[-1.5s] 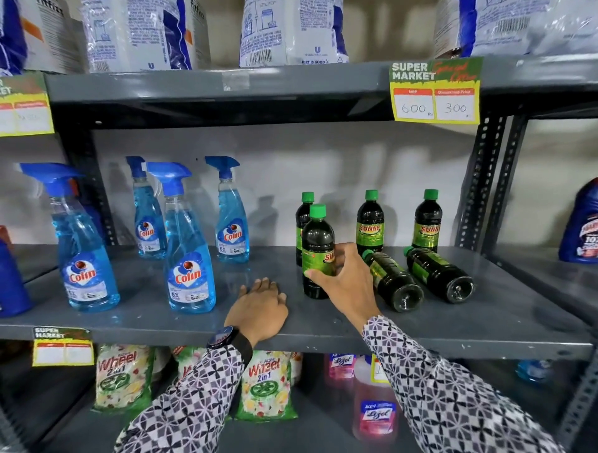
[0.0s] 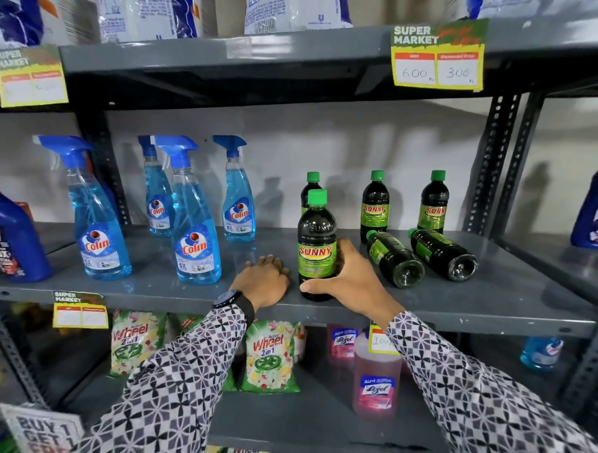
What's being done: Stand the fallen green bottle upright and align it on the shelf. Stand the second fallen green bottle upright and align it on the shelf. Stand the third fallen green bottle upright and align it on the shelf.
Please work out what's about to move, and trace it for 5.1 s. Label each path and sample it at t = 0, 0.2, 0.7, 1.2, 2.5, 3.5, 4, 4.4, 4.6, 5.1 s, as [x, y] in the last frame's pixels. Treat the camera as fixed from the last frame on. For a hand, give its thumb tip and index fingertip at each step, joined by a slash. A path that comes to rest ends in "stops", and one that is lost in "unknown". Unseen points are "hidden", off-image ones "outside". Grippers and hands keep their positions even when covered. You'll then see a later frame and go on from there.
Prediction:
dark green Sunny bottle: [393, 258] [393, 258] [393, 258] [392, 259] [382, 231] [381, 237] [384, 253] stops
dark green Sunny bottle: [441, 254] [441, 254] [441, 254] [441, 254] [441, 254] [441, 254] [441, 254] [441, 254] [441, 254] [425, 255]
right hand: [302, 288]/[322, 252] [302, 288]/[323, 251] [301, 281]/[322, 251] [380, 248]/[400, 245] [365, 259]/[380, 224] [364, 269]/[382, 239] [374, 293]/[383, 255] [426, 235]/[425, 235] [478, 220]/[476, 225] [412, 248]/[432, 252]

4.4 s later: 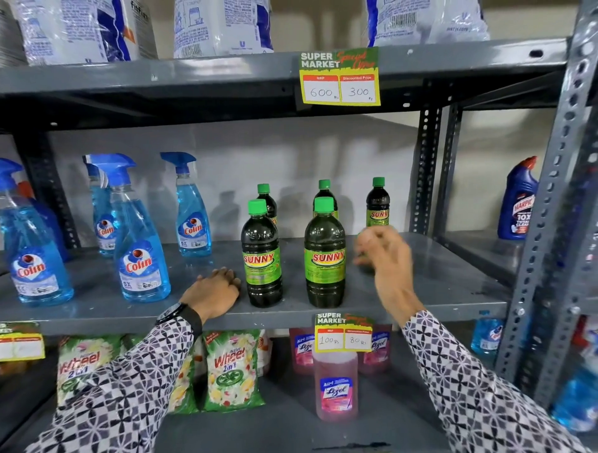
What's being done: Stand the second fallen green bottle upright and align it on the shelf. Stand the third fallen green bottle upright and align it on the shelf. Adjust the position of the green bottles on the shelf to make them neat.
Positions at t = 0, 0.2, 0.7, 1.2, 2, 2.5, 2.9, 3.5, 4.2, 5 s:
dark green Sunny bottle: [262, 256] [262, 256] [262, 256] [262, 256] [262, 256] [262, 256] [262, 256] [262, 256] [249, 256] [245, 257]
dark green Sunny bottle: [383, 253] [383, 253] [368, 256] [368, 228] [371, 230] [378, 239] [390, 251] stops
left hand: [235, 281]/[234, 273] [235, 281]/[235, 273] [235, 282]/[236, 275] [234, 281]/[236, 274] [235, 281]/[235, 275] [233, 281]/[236, 275] [232, 283]/[232, 278] [231, 280]/[233, 257] [239, 291]/[236, 254] [278, 284]/[285, 268]
right hand: [355, 236]/[358, 236] [409, 220]/[407, 224] [354, 250]/[375, 252] [358, 245]/[381, 233] [359, 257]/[370, 236] [368, 268]/[377, 242] [386, 286]/[392, 255] [310, 292]/[300, 271] [247, 294]/[265, 249] [346, 281]/[355, 252]

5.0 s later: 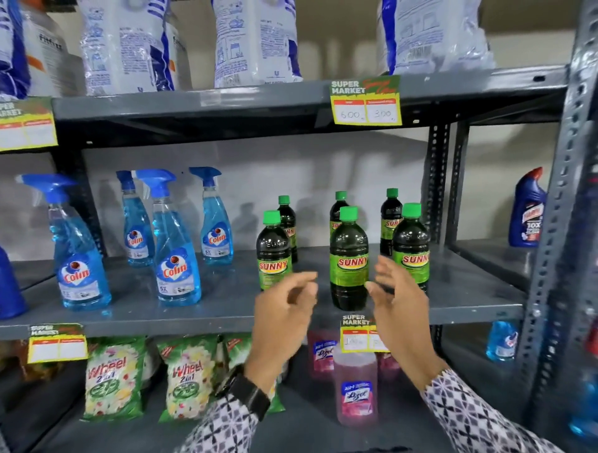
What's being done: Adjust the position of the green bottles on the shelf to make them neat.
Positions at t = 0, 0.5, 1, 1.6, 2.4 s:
dark green Sunny bottle: [349, 261] [361, 260] stops
dark green Sunny bottle: [410, 254] [410, 254] [410, 254] [418, 254] [442, 255]
left hand: [311, 286]/[316, 271] [359, 283]/[348, 249] [360, 280]/[341, 244] [412, 276]/[404, 261] [441, 282]/[424, 253]
right hand: [370, 285]/[378, 257] [371, 297]/[373, 261] [389, 302]/[392, 270] [428, 287]/[428, 257] [451, 287]/[454, 254]

